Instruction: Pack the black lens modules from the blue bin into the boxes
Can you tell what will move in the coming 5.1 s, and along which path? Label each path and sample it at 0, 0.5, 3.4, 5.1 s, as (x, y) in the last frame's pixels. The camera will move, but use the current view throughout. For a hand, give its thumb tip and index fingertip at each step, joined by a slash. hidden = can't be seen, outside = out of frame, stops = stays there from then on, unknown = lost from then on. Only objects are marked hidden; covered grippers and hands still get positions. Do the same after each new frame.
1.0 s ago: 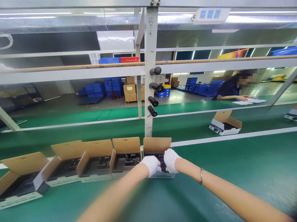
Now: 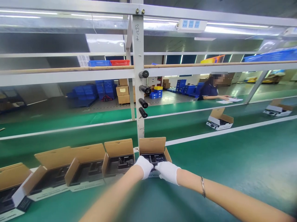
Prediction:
open cardboard box with black tray: (154, 157) (168, 137) (213, 120) (213, 120)
left hand: (145, 175)/(148, 172) (118, 202)/(125, 193) (153, 179)/(176, 192) unknown
right hand: (161, 176)/(158, 171) (169, 150)/(169, 149) (245, 50)/(212, 91) unknown

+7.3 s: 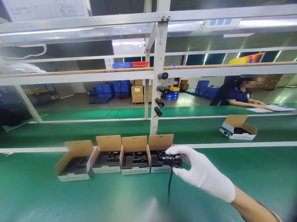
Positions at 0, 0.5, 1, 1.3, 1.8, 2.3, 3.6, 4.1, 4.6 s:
black lens module with cable: (173, 161) (164, 156) (160, 159) (157, 161) (168, 152) (165, 161) hidden hidden hidden
open cardboard box with black tray: (135, 155) (135, 155) (135, 155) (135, 155) (135, 155) (135, 155) (135, 155) (142, 154) (149, 153)
right hand: (177, 167)/(169, 153) (173, 152)/(170, 150) (169, 155)/(168, 155) (161, 166)/(153, 154) (171, 150)/(167, 144) (171, 166)/(170, 164) outside outside unknown

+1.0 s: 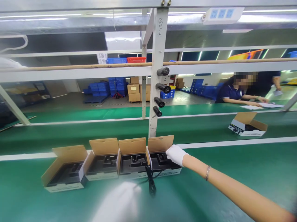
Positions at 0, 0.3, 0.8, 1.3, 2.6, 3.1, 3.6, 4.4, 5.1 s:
black lens module with cable: (160, 162) (159, 169) (169, 155) (166, 163) hidden hidden hidden hidden hidden
open cardboard box with black tray: (134, 159) (134, 159) (134, 159) (134, 159) (134, 159) (141, 158) (150, 157) stops
left hand: (134, 185)/(142, 191) (147, 159)/(150, 170) (170, 148)/(170, 157) (163, 173)/(162, 170) unknown
right hand: (170, 157)/(169, 158) (163, 174)/(154, 159) (172, 154)/(168, 147) (172, 169)/(171, 166) outside outside unknown

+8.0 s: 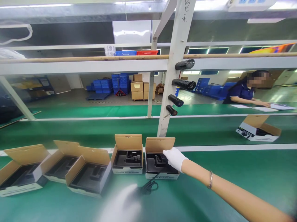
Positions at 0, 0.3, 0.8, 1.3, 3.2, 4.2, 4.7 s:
black lens module with cable: (158, 170) (149, 174) (166, 149) (161, 161) hidden hidden hidden
black lens module with cable: hidden hidden hidden hidden hidden (199, 220) (157, 183)
left hand: (136, 201)/(135, 184) (146, 180)/(147, 167) (171, 156)/(168, 151) (157, 170)/(158, 171) outside (191, 204)/(200, 207) (154, 170)/(164, 180)
right hand: (171, 158)/(167, 157) (162, 161)/(158, 155) (168, 150)/(165, 144) (168, 164)/(167, 165) unknown

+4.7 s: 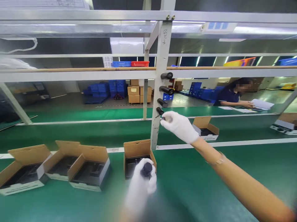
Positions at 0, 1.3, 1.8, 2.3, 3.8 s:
black lens module with cable: (147, 169) (153, 167) (142, 163) (125, 176) (135, 164)
left hand: (145, 159)/(153, 167) (145, 198)/(165, 221) unknown
right hand: (163, 125)/(162, 121) (159, 171)/(151, 158) (149, 157)/(146, 156) (140, 171)/(135, 159) (138, 177)/(138, 174)

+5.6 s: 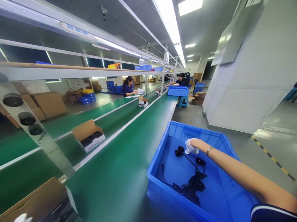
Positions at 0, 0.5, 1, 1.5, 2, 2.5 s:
black lens module with cable: (181, 152) (181, 151) (169, 143) (158, 140) (80, 186) hidden
right hand: (185, 150)/(188, 149) (184, 154)/(186, 152) (174, 136)/(178, 140) (157, 127)/(160, 131) (118, 179)/(122, 181) (34, 132)/(43, 125)

